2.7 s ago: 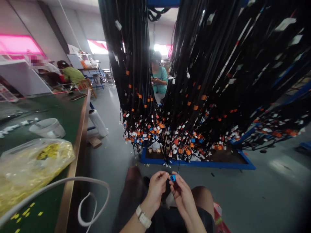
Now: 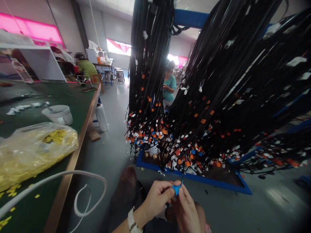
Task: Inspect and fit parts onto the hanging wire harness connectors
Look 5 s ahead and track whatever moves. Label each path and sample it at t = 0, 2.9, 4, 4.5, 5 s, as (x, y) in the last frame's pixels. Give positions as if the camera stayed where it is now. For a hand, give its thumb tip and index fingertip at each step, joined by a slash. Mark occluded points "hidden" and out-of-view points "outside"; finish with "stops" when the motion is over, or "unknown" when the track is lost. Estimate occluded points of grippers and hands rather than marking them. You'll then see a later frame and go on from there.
black wire harness with blue connector: (176, 190) (161, 163) (168, 160) (158, 155) (155, 159)
left hand: (177, 189)/(181, 193) (160, 163)/(167, 174) unknown
right hand: (180, 189)/(175, 182) (170, 133)/(169, 136) (178, 136)/(177, 137) (167, 141)/(165, 141) (161, 144)/(159, 142)

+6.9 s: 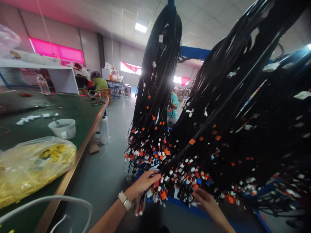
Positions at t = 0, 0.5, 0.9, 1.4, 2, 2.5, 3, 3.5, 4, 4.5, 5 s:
black wire harness with red and orange connectors: hidden (207, 172) (205, 179) (196, 186) (195, 211) (189, 212) (182, 202) (184, 202) (182, 204) (188, 204) (182, 203)
small yellow clip: hidden hidden hidden hidden hidden hidden hidden hidden (154, 210) (159, 204) hidden
left hand: (161, 176)/(162, 176) (161, 175)/(161, 178) (157, 172)/(156, 176) (155, 186)/(155, 187) (165, 209)/(166, 216) (170, 224)/(170, 219) (157, 199)/(157, 197) (158, 194)/(159, 189) (162, 201)/(164, 196) (161, 206)/(163, 196) (162, 197)/(165, 202)
right hand: (194, 191)/(192, 190) (200, 157)/(203, 158) (202, 166)/(202, 164) (199, 175)/(200, 171) (210, 193)/(198, 179) (206, 193)/(192, 182) (189, 189)/(189, 185) (181, 189)/(181, 184) (179, 195)/(181, 183) (186, 192)/(193, 183) (180, 193)/(182, 186)

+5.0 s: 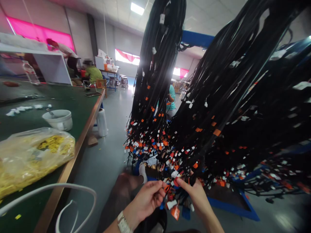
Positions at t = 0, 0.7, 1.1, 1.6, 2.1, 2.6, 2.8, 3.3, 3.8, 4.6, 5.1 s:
black wire harness with red and orange connectors: (181, 186) (179, 188) (178, 188) (179, 188) (177, 188) (177, 187) (177, 188) (174, 187) stops
small yellow clip: hidden hidden (166, 187) (166, 185) (166, 184) (166, 181) (166, 181) hidden hidden hidden hidden
left hand: (163, 182)/(165, 186) (167, 189)/(167, 188) (167, 188)/(166, 187) (166, 188)/(164, 187) (167, 188)/(166, 185) (167, 184)/(166, 181) (168, 183)/(166, 183) (170, 184)/(168, 183) (172, 182)/(171, 183) stops
right hand: (179, 178)/(180, 172) (178, 175)/(181, 176) (176, 172)/(177, 178) (177, 173)/(179, 178) (176, 172)/(178, 178) (175, 172)/(177, 177) (175, 172)/(177, 176) (175, 175)/(173, 173) (174, 176)/(173, 174) (173, 175)/(173, 174) (173, 175)/(173, 171)

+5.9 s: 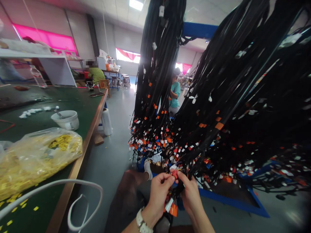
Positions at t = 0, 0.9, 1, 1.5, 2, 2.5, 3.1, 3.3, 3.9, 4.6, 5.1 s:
left hand: (176, 176)/(176, 180) (174, 174)/(174, 177) (174, 174)/(174, 177) (174, 174)/(173, 176) (174, 174)/(174, 177) (174, 174)/(174, 178) (175, 177)/(172, 172) (177, 178)/(176, 169) (179, 180)/(180, 173) (179, 179)/(181, 173) (164, 169)/(170, 175)

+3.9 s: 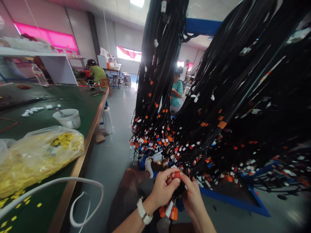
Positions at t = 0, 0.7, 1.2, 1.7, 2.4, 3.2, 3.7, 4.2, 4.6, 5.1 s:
left hand: (181, 179)/(181, 172) (180, 178)/(182, 172) (165, 168)/(171, 174) (169, 183)/(165, 197) (169, 183)/(165, 193) (163, 182)/(163, 180) (163, 181)/(164, 183) (165, 184)/(165, 185) (167, 186)/(167, 187) (168, 190)/(166, 192)
right hand: (180, 172)/(180, 171) (181, 172)/(180, 172) (182, 169)/(182, 169) (187, 171)/(186, 167) (181, 190)/(179, 183) (178, 186)/(176, 179) (179, 186)/(177, 183) (177, 188)/(177, 182) stops

